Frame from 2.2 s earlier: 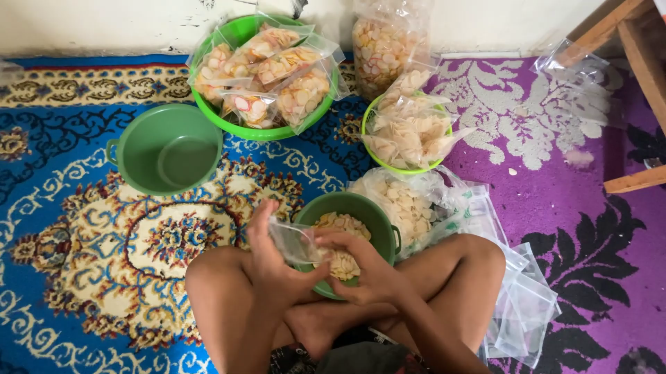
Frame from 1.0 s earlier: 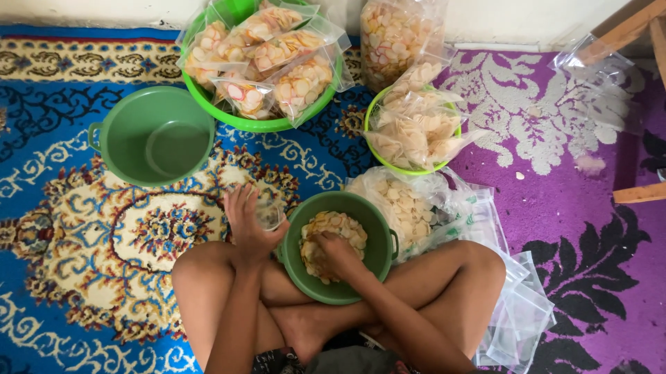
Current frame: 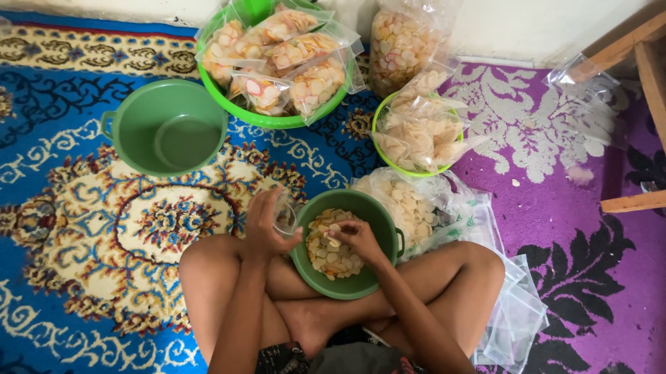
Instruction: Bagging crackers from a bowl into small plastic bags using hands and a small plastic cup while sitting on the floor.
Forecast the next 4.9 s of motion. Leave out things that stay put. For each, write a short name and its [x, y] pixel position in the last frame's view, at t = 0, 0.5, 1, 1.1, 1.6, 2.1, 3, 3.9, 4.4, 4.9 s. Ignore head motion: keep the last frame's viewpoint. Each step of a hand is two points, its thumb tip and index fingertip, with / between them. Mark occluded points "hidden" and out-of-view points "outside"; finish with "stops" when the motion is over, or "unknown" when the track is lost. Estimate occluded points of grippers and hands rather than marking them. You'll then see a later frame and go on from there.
small clear plastic bag: [286, 216] [294, 222] [295, 223] [295, 223] [290, 222] [292, 223] [297, 223] stops
pinch of round crackers: [333, 236] [343, 227] [304, 218] [298, 217] hidden hidden hidden hidden hidden hidden
pinch of round crackers: hidden hidden hidden hidden hidden hidden hidden [335, 218] [313, 220] hidden
left hand: [304, 227]/[281, 186] [312, 235]/[293, 195] [315, 236]/[291, 192] [314, 237]/[290, 193] [308, 231]/[284, 190] [313, 234]/[290, 195] stops
right hand: [327, 236]/[330, 229] [341, 226]/[345, 218] [305, 224]/[306, 215] [303, 221]/[302, 210] [292, 223]/[291, 220] [340, 250]/[342, 242] [325, 256]/[321, 248] [334, 225]/[332, 212] [310, 225]/[309, 209] [327, 214]/[324, 200]

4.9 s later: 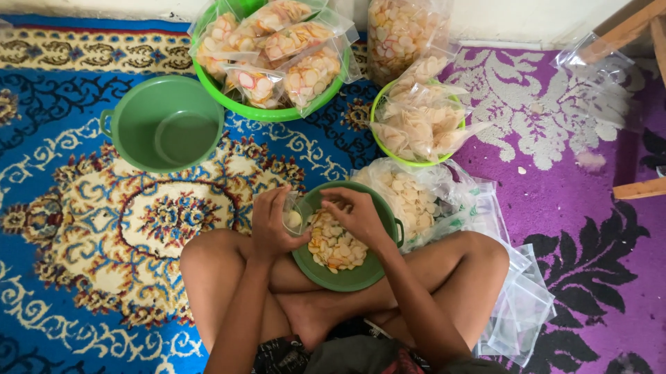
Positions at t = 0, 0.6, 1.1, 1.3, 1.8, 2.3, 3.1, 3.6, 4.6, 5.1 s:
pinch of round crackers: hidden hidden [335, 206] [316, 207] hidden hidden hidden hidden hidden hidden
pinch of round crackers: hidden hidden hidden hidden hidden hidden [340, 235] [341, 227] [289, 210] hidden
right hand: [324, 204]/[320, 190] [320, 242]/[315, 228] [335, 209]/[336, 196] [315, 211]/[317, 195] [321, 205]/[313, 195] [333, 259]/[332, 243] [338, 237]/[333, 222] [354, 226]/[339, 218] [292, 213]/[289, 196] [332, 226]/[333, 212]

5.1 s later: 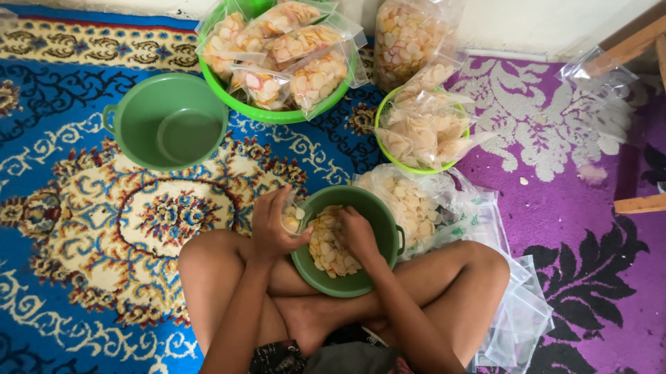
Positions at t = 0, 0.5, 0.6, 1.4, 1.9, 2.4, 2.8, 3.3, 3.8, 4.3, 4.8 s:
small clear plastic bag: [293, 216] [293, 216] [293, 216] [299, 218] [302, 217] [303, 215] [306, 216] [305, 216] [306, 216] [306, 219] [300, 243]
pinch of round crackers: hidden hidden hidden hidden hidden hidden hidden hidden [347, 214] [307, 215] hidden
left hand: [317, 228]/[291, 186] [315, 227]/[292, 186] [316, 227]/[292, 186] [322, 228]/[296, 187] [326, 228]/[300, 187] [326, 229]/[302, 186] [328, 231]/[305, 185] [327, 231]/[305, 187] [328, 231]/[305, 186] [328, 230]/[304, 186] [341, 260]/[294, 208]
right hand: [335, 230]/[335, 216] [332, 224]/[331, 220] [332, 223]/[331, 218] [320, 218]/[322, 210] [337, 223]/[334, 212] [343, 242]/[346, 223] [347, 248]/[343, 234] [345, 238]/[342, 231] [349, 219]/[350, 214] [317, 215]/[317, 203] [322, 276]/[333, 201]

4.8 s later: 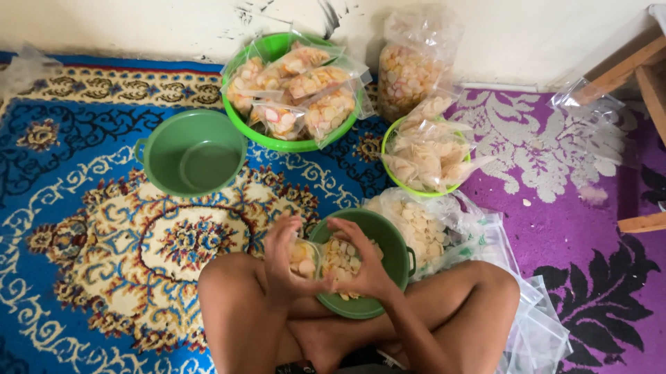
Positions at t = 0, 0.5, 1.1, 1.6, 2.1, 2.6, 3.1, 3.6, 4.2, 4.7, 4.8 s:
small clear plastic bag: [303, 258] [317, 271] [308, 256] [289, 231] [293, 230] [294, 232] [298, 240] [316, 239] stops
left hand: [340, 273]/[297, 225] [302, 293]/[303, 223] [312, 312]/[284, 220] [308, 235]/[282, 209] [313, 234]/[287, 206] [314, 234]/[286, 208] [325, 245]/[293, 216] [341, 250]/[311, 218] [339, 250]/[315, 215] [338, 255]/[312, 217] [338, 255]/[313, 217]
right hand: [323, 288]/[333, 218] [340, 310]/[330, 246] [399, 224]/[375, 211] [346, 253]/[354, 234] [347, 254]/[347, 247] [348, 256]/[347, 249] [352, 243]/[350, 234] [349, 238]/[350, 229] [328, 245]/[327, 230] [346, 245]/[347, 235] [343, 247]/[347, 234]

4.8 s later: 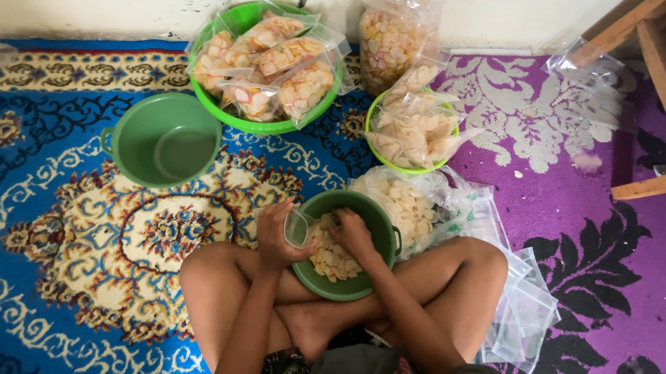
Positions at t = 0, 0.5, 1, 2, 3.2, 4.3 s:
right hand: [329, 229]/[333, 214] [326, 233]/[327, 227] [325, 225]/[324, 218] [325, 222]/[325, 214] [326, 210]/[330, 198] [349, 254]/[351, 250]

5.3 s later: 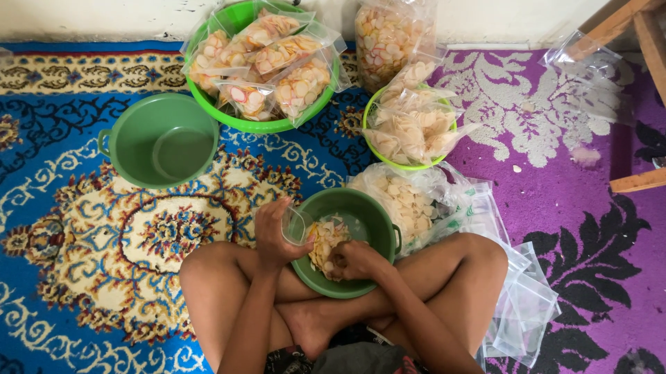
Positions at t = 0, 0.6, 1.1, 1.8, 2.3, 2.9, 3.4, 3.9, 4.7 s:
small clear plastic bag: [295, 225] [296, 226] [295, 227] [287, 227] [283, 219] [279, 217] [295, 228] [299, 226] [294, 227]
pinch of round crackers: hidden hidden hidden hidden [343, 227] [342, 227] [342, 222] [305, 223] hidden
left hand: [318, 236]/[290, 198] [319, 235]/[291, 199] [320, 238]/[290, 199] [312, 231]/[275, 201] [306, 219]/[275, 196] [298, 222]/[281, 199] [310, 237]/[293, 204] [318, 235]/[291, 200] [314, 238]/[286, 202]
right hand: [332, 276]/[334, 263] [337, 274]/[333, 263] [337, 267]/[332, 257] [341, 239]/[331, 229] [342, 232]/[337, 220] [342, 228]/[342, 213] [345, 219]/[348, 211] [306, 218]/[309, 211] [342, 234]/[343, 229]

